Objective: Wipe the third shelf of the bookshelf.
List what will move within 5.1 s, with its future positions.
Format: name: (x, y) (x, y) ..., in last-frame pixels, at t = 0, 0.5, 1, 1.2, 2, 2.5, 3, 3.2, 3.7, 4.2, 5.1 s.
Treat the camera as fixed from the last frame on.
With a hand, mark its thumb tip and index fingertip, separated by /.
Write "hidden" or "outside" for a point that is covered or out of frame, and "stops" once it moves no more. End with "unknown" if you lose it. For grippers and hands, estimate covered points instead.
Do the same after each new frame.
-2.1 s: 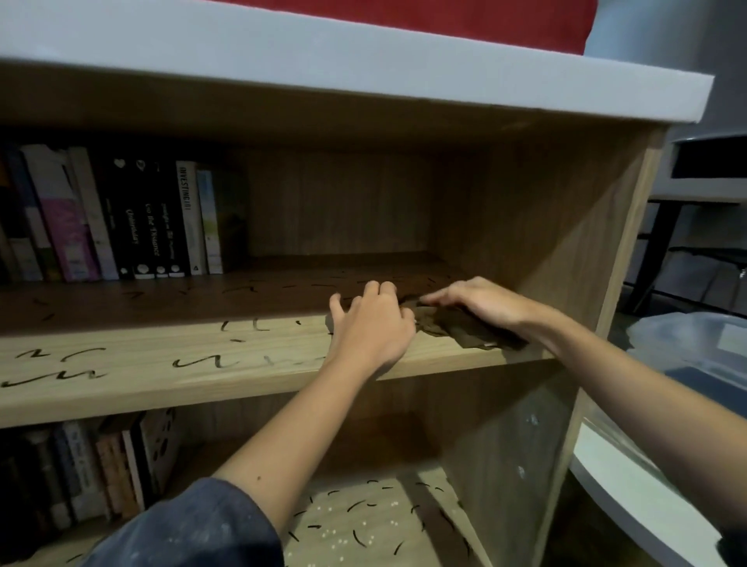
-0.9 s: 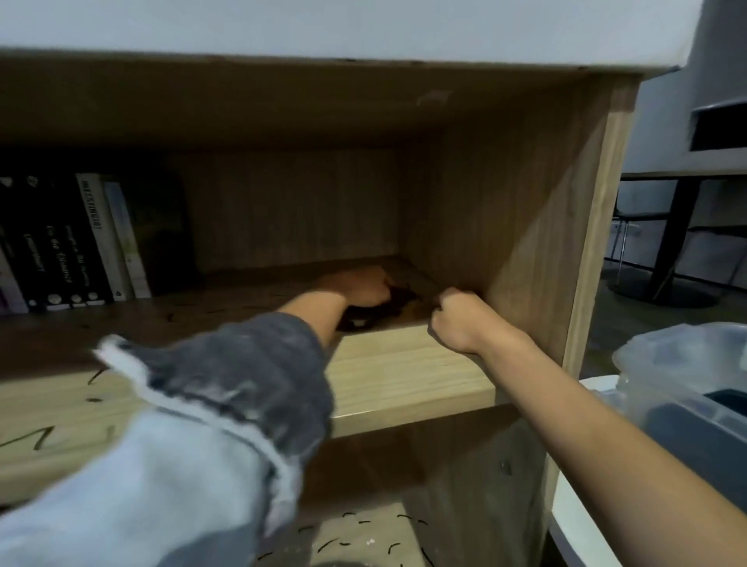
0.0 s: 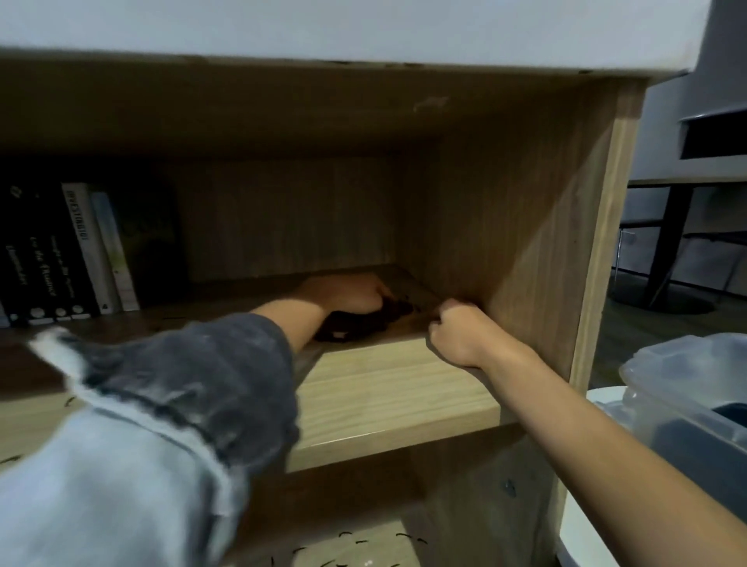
olive brown cleaning cloth: (362, 321) (382, 307) (379, 312) (350, 334) (369, 322) (365, 392) (343, 418) (302, 434) (235, 443) (297, 434) (160, 491)
left hand: (382, 304)/(402, 306) (400, 290)/(411, 294) (399, 300)/(406, 306) (358, 316)/(409, 318) (386, 304)/(410, 306) (361, 365)/(392, 331) (168, 367)/(202, 354) (153, 369)/(191, 354) (95, 382)/(139, 359) (78, 375)/(122, 358) (90, 390)/(125, 359)
right hand: (431, 319)/(433, 315) (431, 314)/(435, 314) (431, 316)/(437, 316) (430, 317)/(433, 317) (435, 320)/(439, 316) (437, 309)/(403, 305) (308, 389)/(330, 360) (276, 399)/(273, 376) (229, 405)/(189, 412) (296, 395)/(263, 404) (147, 450)/(128, 435)

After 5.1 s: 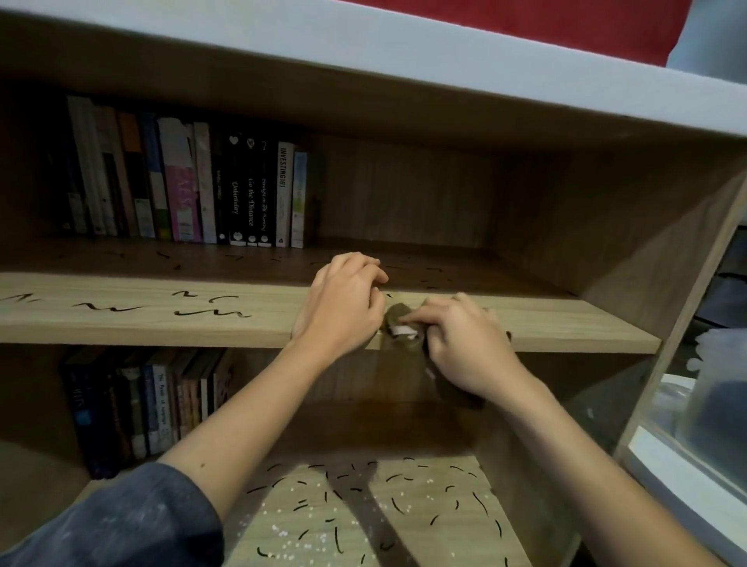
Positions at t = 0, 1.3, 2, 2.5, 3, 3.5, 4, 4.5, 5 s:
olive brown cleaning cloth: (427, 344) (564, 317) (515, 333) (428, 333) (382, 344) (393, 341) (365, 341) (357, 344) (393, 334)
left hand: (379, 280)/(386, 268) (473, 288)/(471, 284) (477, 275)/(490, 273) (323, 273)/(331, 273) (298, 271)/(315, 263) (284, 284)/(310, 273) (288, 299)/(305, 295) (297, 305)/(298, 295) (296, 307)/(300, 293)
right hand: (427, 317)/(398, 311) (563, 297)/(557, 289) (500, 294)/(498, 294) (398, 292)/(397, 289) (363, 311)/(346, 308) (370, 297)/(347, 296) (342, 300)/(316, 300) (337, 297)/(299, 302) (387, 306)/(344, 313)

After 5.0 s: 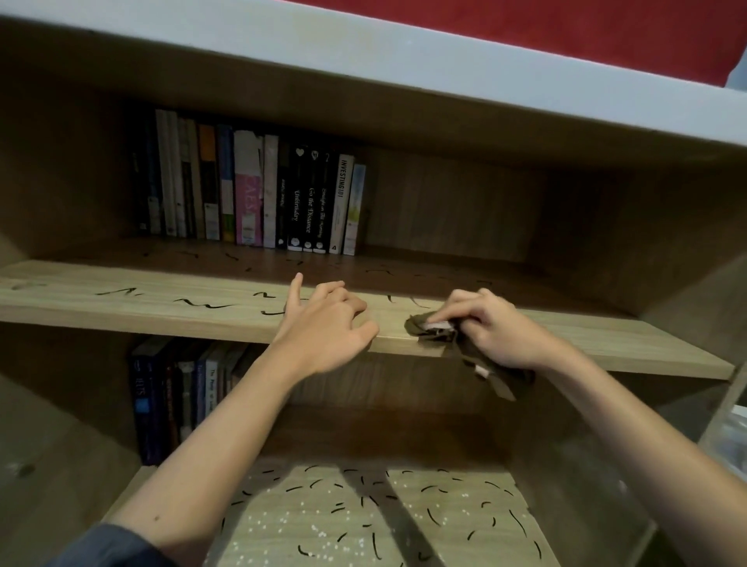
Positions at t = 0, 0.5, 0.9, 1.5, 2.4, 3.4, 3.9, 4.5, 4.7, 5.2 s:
olive brown cleaning cloth: (465, 345) (452, 349) (458, 314) (456, 323) (416, 303) (429, 316) (407, 305) (475, 340) (528, 338) (506, 337)
left hand: (371, 314)/(369, 301) (371, 312)/(370, 305) (398, 299)/(380, 298) (398, 306)/(378, 297) (397, 304)/(369, 275) (348, 290)/(364, 267) (355, 291)/(367, 268) (373, 289)/(379, 283) (389, 292)/(395, 283) (447, 286)/(441, 289)
right hand: (457, 318)/(419, 322) (445, 319)/(412, 319) (448, 290)/(422, 287) (449, 298)/(417, 301) (410, 292)/(381, 288) (424, 293)/(390, 294) (405, 292)/(371, 286) (473, 320)/(438, 321) (532, 307)/(491, 306) (491, 285)/(470, 268)

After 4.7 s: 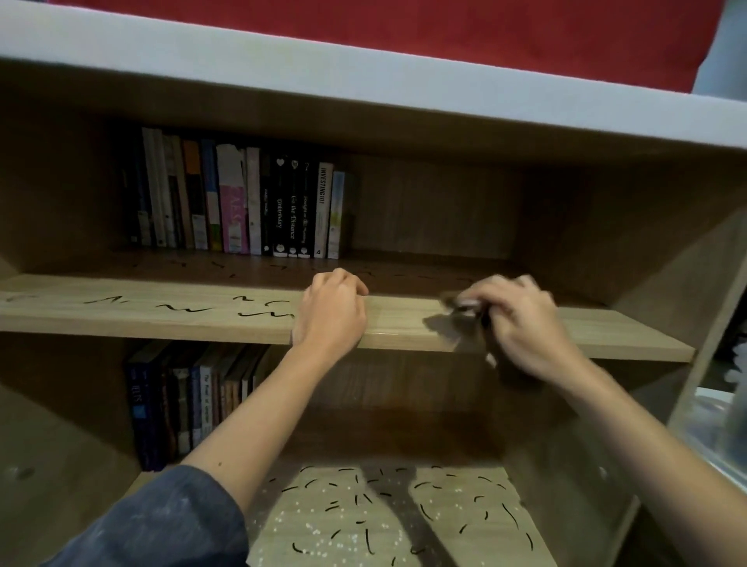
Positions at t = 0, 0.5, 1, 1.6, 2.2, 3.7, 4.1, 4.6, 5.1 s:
olive brown cleaning cloth: (488, 327) (476, 329) (441, 336) (441, 298) (436, 312) (454, 294) (438, 290) (456, 284) (448, 289)
left hand: (360, 289)/(367, 281) (415, 282)/(412, 286) (478, 313)/(462, 306) (458, 293)/(461, 299) (452, 299)/(478, 300) (477, 277)/(464, 287) (450, 278)/(451, 287) (471, 278)/(479, 278) (457, 282)/(488, 284)
right hand: (491, 298)/(454, 299) (460, 280)/(441, 264) (506, 283)/(502, 284) (504, 285)/(502, 288) (504, 287)/(498, 291) (503, 289)/(489, 285) (503, 291)/(491, 291) (515, 286)/(509, 288) (512, 289)/(508, 294)

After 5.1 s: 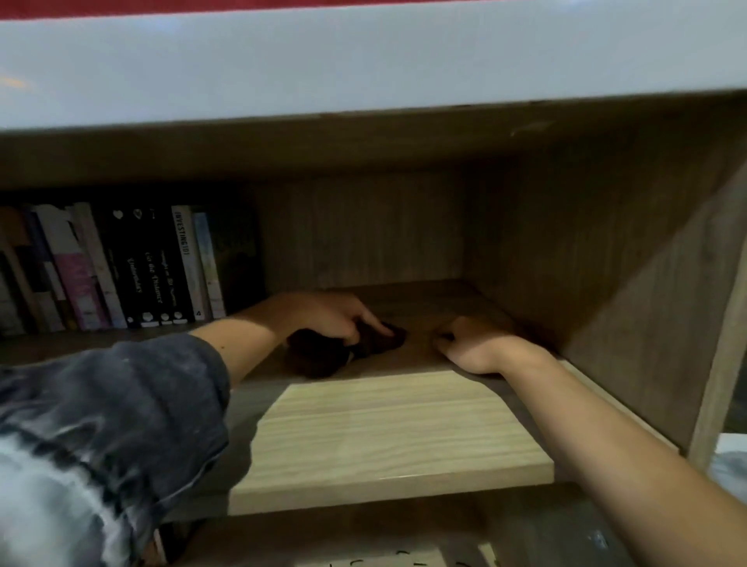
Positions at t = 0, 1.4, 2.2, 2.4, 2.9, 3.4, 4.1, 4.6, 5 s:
olive brown cleaning cloth: (338, 348) (249, 487) (285, 444) (329, 457) (366, 394) (369, 317) (365, 323) (368, 332) (393, 305)
left hand: (349, 338)/(396, 332) (259, 459)/(345, 450) (223, 378)/(258, 361) (248, 396)/(276, 382) (273, 374)/(281, 363) (306, 350)/(291, 331) (309, 354)/(295, 339) stops
right hand: (428, 335)/(434, 337) (456, 378)/(439, 381) (243, 437)/(290, 443) (321, 437)/(313, 441) (337, 374)/(336, 379) (349, 312)/(352, 313) (360, 313)/(338, 314) (358, 320)/(331, 321) (385, 284)/(372, 284)

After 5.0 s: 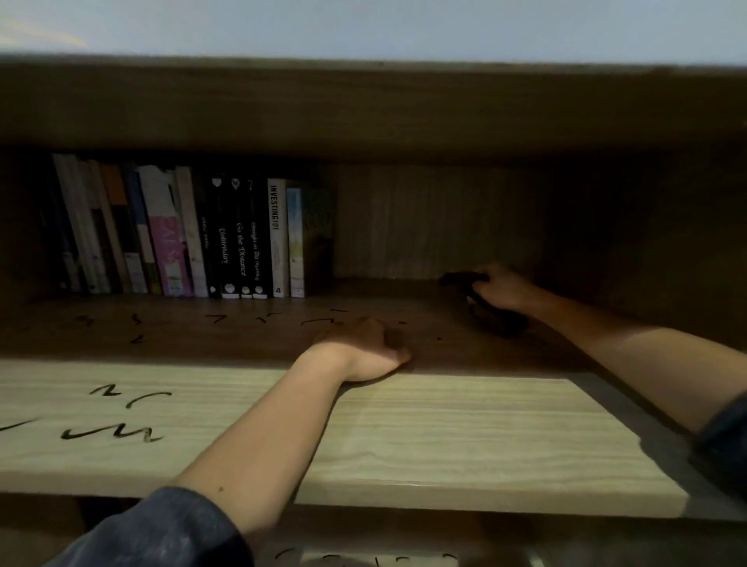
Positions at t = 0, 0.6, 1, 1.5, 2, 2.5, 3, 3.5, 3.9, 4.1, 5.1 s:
olive brown cleaning cloth: (481, 304) (419, 304) (408, 353) (389, 537) outside (344, 535) (417, 433) (395, 373) (376, 331) (407, 333) (347, 327)
left hand: (414, 347)/(390, 329) (387, 322)/(378, 329) (349, 297)/(363, 303) (301, 382)/(324, 398) (304, 389)/(323, 392) (303, 390)/(320, 392) (288, 383)/(311, 357) (301, 371)/(272, 345) stops
right hand: (475, 280)/(458, 279) (415, 300)/(396, 296) (411, 344)/(383, 347) (370, 562)/(326, 548) outside (359, 563)/(326, 520) (378, 372)/(349, 395) (357, 350)/(362, 360) (355, 321)/(352, 327) (383, 326)/(362, 321) (321, 317)/(312, 317)

